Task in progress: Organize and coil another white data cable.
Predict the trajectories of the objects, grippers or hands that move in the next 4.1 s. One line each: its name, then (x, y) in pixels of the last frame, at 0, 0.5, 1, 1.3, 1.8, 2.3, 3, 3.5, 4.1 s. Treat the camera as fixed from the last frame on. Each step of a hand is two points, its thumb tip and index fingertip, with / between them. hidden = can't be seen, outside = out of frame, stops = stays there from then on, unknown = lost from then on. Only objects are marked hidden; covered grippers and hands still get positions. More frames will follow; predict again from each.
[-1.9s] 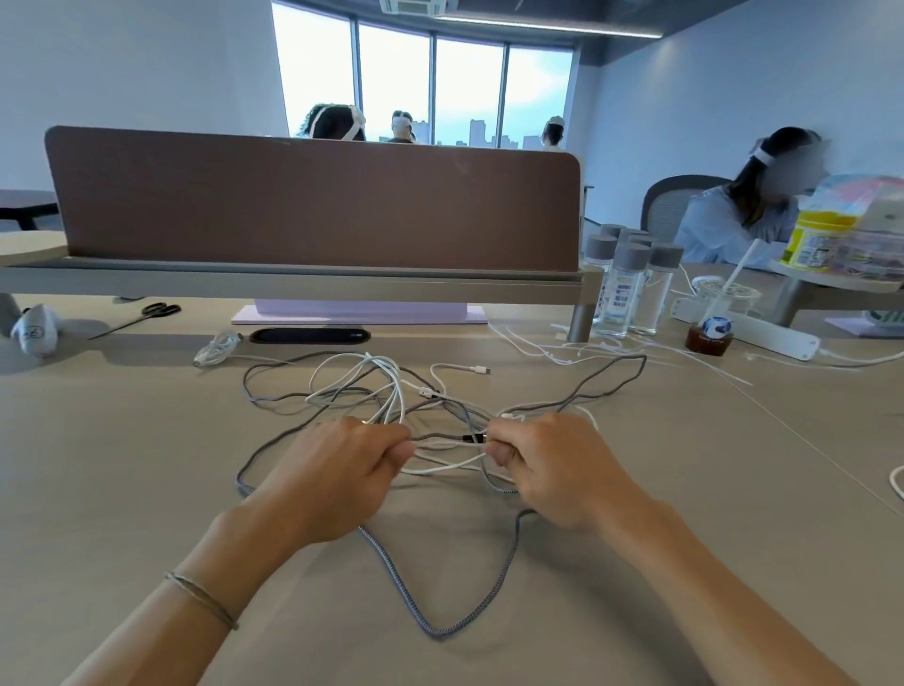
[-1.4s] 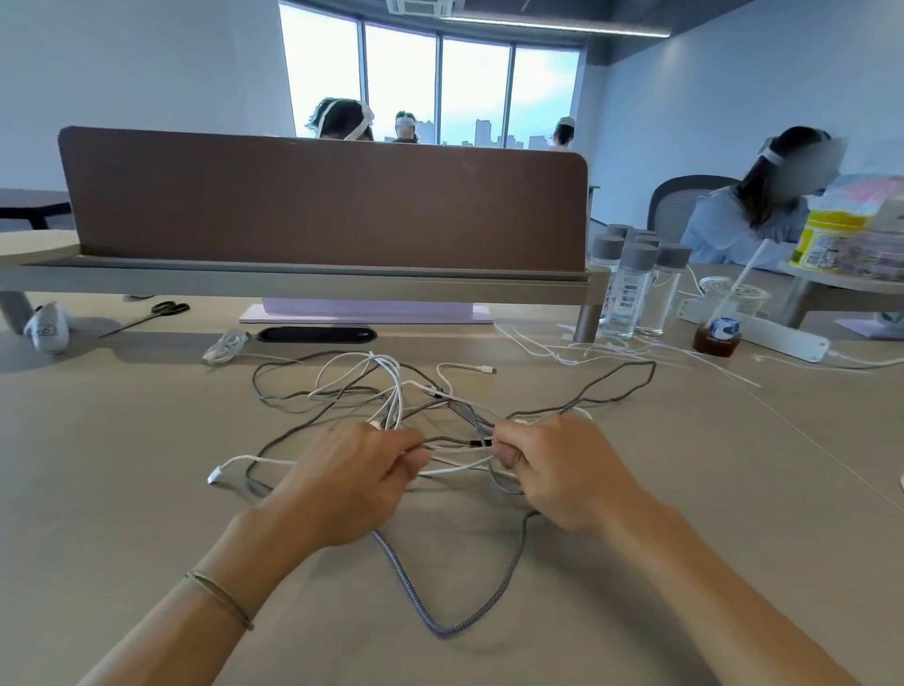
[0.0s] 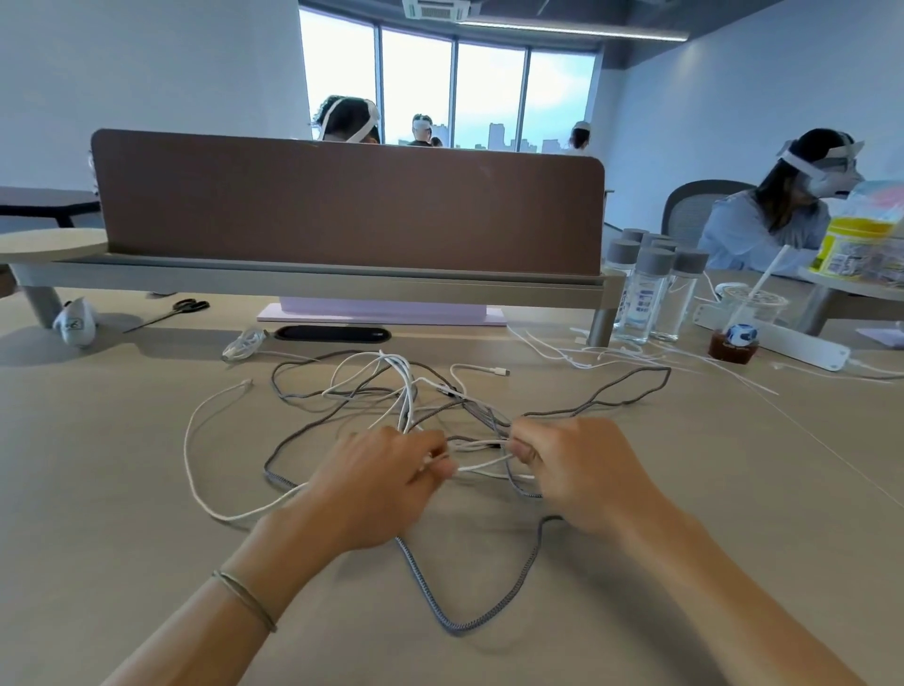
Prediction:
white data cable: (290, 495) (266, 505) (224, 529) (227, 514) (201, 521) (195, 528) (102, 561) (90, 633) (133, 644)
left hand: (450, 453)/(436, 466) (452, 455)/(429, 483) (431, 437)/(422, 473) (439, 440)/(427, 475) (440, 433)/(427, 465) (465, 449)/(459, 458) (460, 454)/(456, 487) (466, 398)/(475, 444) (478, 396)/(523, 408)
right hand: (510, 439)/(532, 458) (516, 447)/(533, 457) (527, 426)/(537, 442) (502, 438)/(513, 452) (492, 429)/(510, 469) (493, 458)/(524, 482) (501, 450)/(522, 476) (509, 430)/(511, 463) (497, 427)/(475, 454)

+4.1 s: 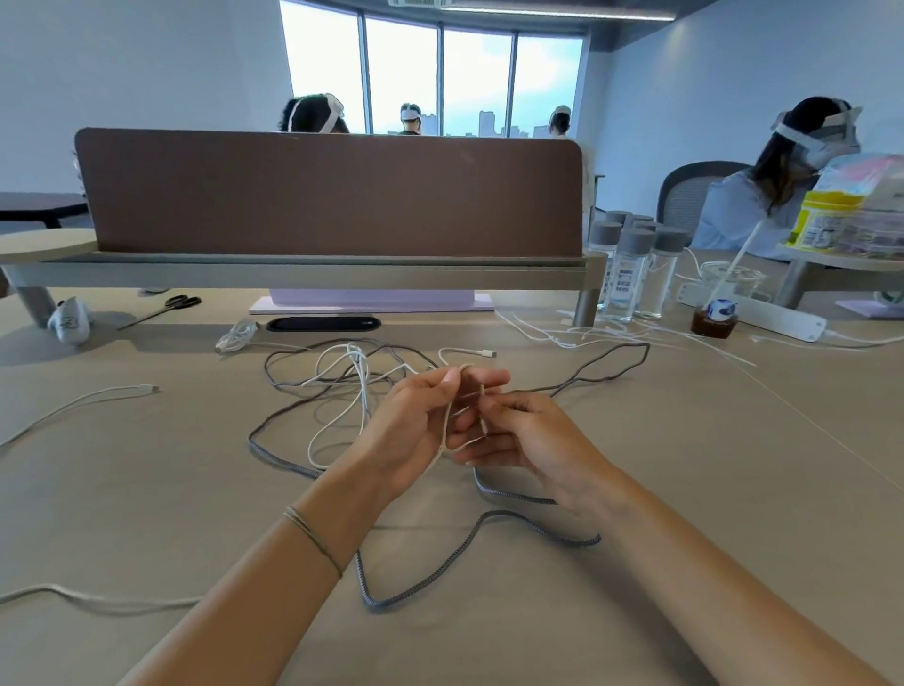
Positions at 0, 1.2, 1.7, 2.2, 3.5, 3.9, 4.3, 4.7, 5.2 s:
white data cable: (141, 604) (463, 550) (472, 544) (474, 530) (491, 407) (442, 425) (429, 412) (454, 404) (466, 394)
left hand: (459, 371)/(502, 381) (468, 433)/(492, 444) (469, 391)/(454, 406) (398, 363)/(421, 389) (479, 397)/(509, 405) (426, 373)/(455, 393) (415, 365)/(413, 374) (428, 358)/(452, 417) (483, 382)/(488, 413)
right hand: (478, 401)/(458, 427) (495, 393)/(499, 435) (498, 399)/(485, 418) (462, 440)/(458, 473) (516, 378)/(506, 410) (473, 421)/(469, 459) (453, 447)/(454, 480) (469, 395)/(459, 431) (508, 373)/(503, 412)

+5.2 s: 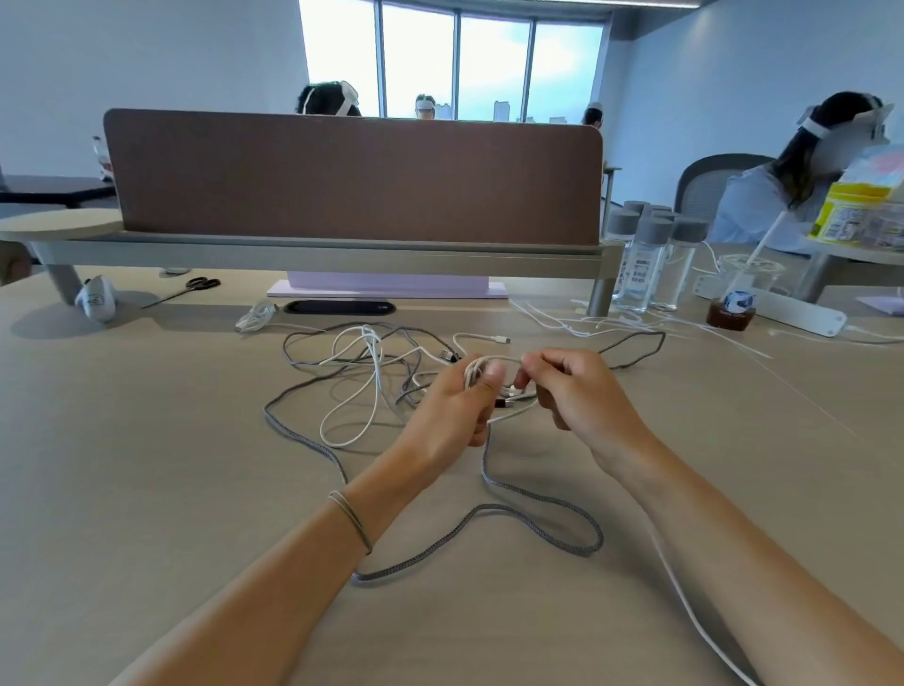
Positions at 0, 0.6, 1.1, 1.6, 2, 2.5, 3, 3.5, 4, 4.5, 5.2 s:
white data cable: (483, 373) (440, 392) (437, 404) (494, 384) (456, 393) (440, 399) (468, 400) (487, 421) (480, 424) (477, 427) (491, 416)
left hand: (501, 361)/(505, 392) (410, 332)/(435, 354) (421, 312)/(446, 366) (519, 382)/(509, 407) (443, 343)/(483, 365) (413, 346)/(434, 367) (452, 333)/(483, 410) (513, 410)/(533, 393) (509, 439)/(526, 359) (491, 446)/(502, 351) (517, 459)/(530, 413)
right hand: (524, 354)/(519, 392) (486, 419)/(480, 443) (441, 420)/(435, 453) (527, 349)/(522, 389) (499, 392)/(509, 424) (483, 430)/(489, 442) (466, 413)/(469, 415) (507, 378)/(514, 382) (500, 381)/(502, 388) (491, 414)/(482, 399) (496, 405)/(491, 409)

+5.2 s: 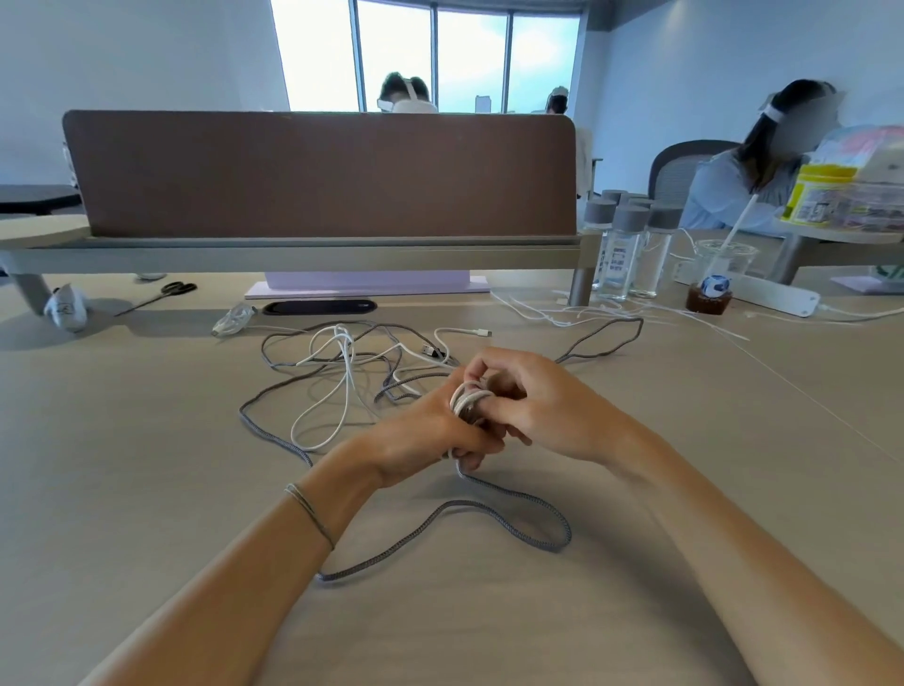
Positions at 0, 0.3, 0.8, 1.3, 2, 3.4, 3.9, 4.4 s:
white data cable: (468, 409) (490, 397) (486, 340) (484, 302) (466, 315) (464, 387) (452, 384) (451, 396)
white twist tie: hidden hidden hidden (514, 300) (486, 310) (488, 386) (444, 383) (466, 388)
left hand: (495, 451)/(507, 404) (500, 443)/(495, 350) (531, 357)/(562, 362) (504, 300)/(485, 318) (484, 312)/(495, 332) (488, 410)/(499, 411) (451, 424)/(463, 426) (486, 367)/(477, 397)
right hand: (472, 397)/(467, 402) (448, 376)/(486, 424) (512, 296)/(500, 291) (534, 310)/(533, 310) (499, 298)/(483, 294) (491, 388)/(485, 397) (450, 390)/(455, 408) (477, 389)/(487, 406)

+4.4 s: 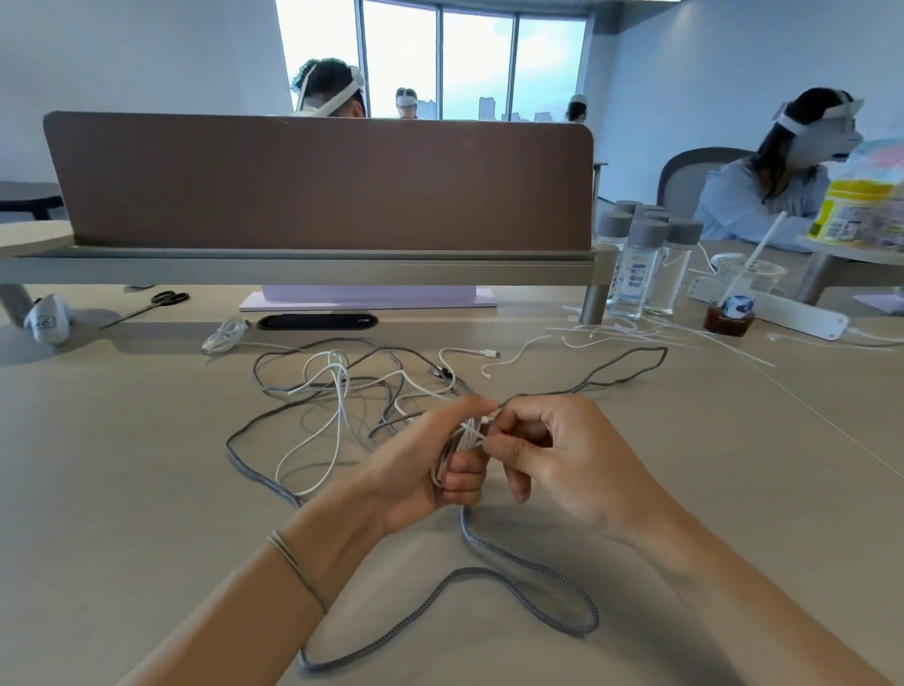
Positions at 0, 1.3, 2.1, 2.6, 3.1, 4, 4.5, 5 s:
white data cable: (460, 443) (458, 420) (468, 413) (456, 420) (456, 430) (460, 431) (472, 430) (462, 412)
white twist tie: (477, 434) (520, 422) (532, 423) (509, 417) (502, 422) (503, 426) (500, 428) (497, 430)
left hand: (499, 409)/(490, 444) (495, 416)/(476, 427) (496, 416)/(489, 432) (492, 410)/(491, 423) (491, 409)/(490, 423) (489, 410)/(492, 432) (510, 425)/(505, 450) (491, 407)/(484, 434)
right hand: (490, 436)/(501, 457) (515, 426)/(505, 420) (505, 440)/(500, 434) (520, 406)/(538, 448) (515, 419)/(533, 461) (511, 423)/(535, 465) (503, 430)/(512, 456) (506, 424)/(510, 447)

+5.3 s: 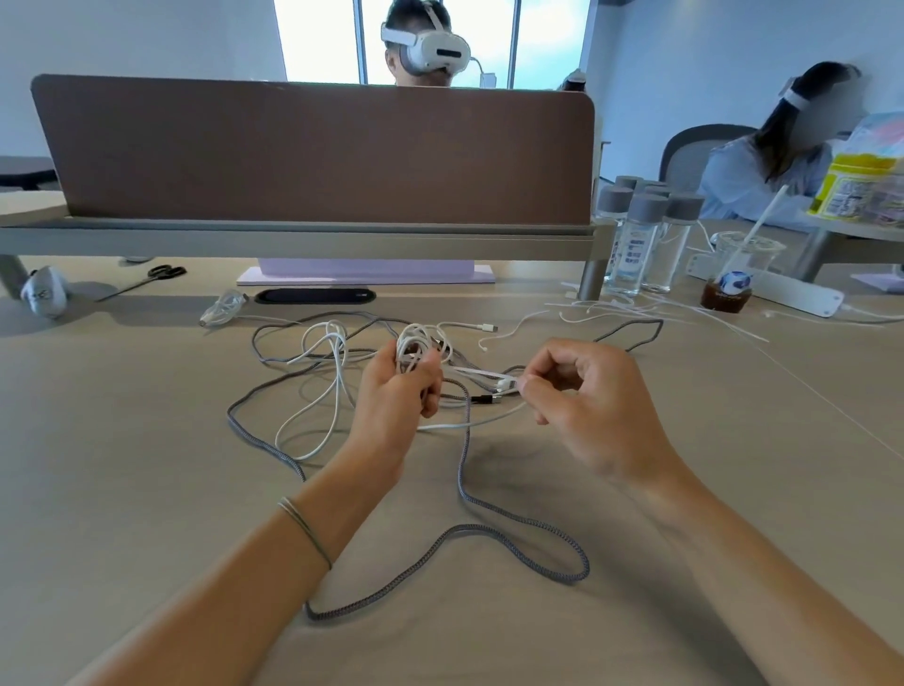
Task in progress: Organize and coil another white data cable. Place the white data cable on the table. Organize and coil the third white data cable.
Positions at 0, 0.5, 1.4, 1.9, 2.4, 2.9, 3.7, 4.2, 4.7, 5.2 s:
white data cable: (418, 349) (417, 351) (264, 261) (252, 284) (236, 304) stops
white data cable: (338, 364) (338, 364) (338, 364) (338, 364) (338, 364) (338, 364) (394, 362) (369, 397) (439, 398) (446, 404)
white twist tie: (477, 373) (470, 385) (291, 287) (277, 304) (275, 310) stops
left hand: (430, 353)/(435, 364) (411, 353)/(426, 353) (269, 260)/(269, 266) (248, 288)/(243, 288) (347, 257)/(354, 261) (485, 385)/(475, 380) (444, 295)/(450, 296) (419, 343)/(415, 362) (432, 405)/(424, 415) (418, 395)/(407, 417)
right hand: (524, 379)/(532, 399) (511, 401)/(522, 423) (356, 259)/(367, 274) (309, 301)/(317, 309) (391, 283)/(400, 296) (536, 375)/(530, 383) (454, 290)/(438, 307) (440, 349)/(433, 369) (484, 391)/(470, 402) (486, 398)/(479, 404)

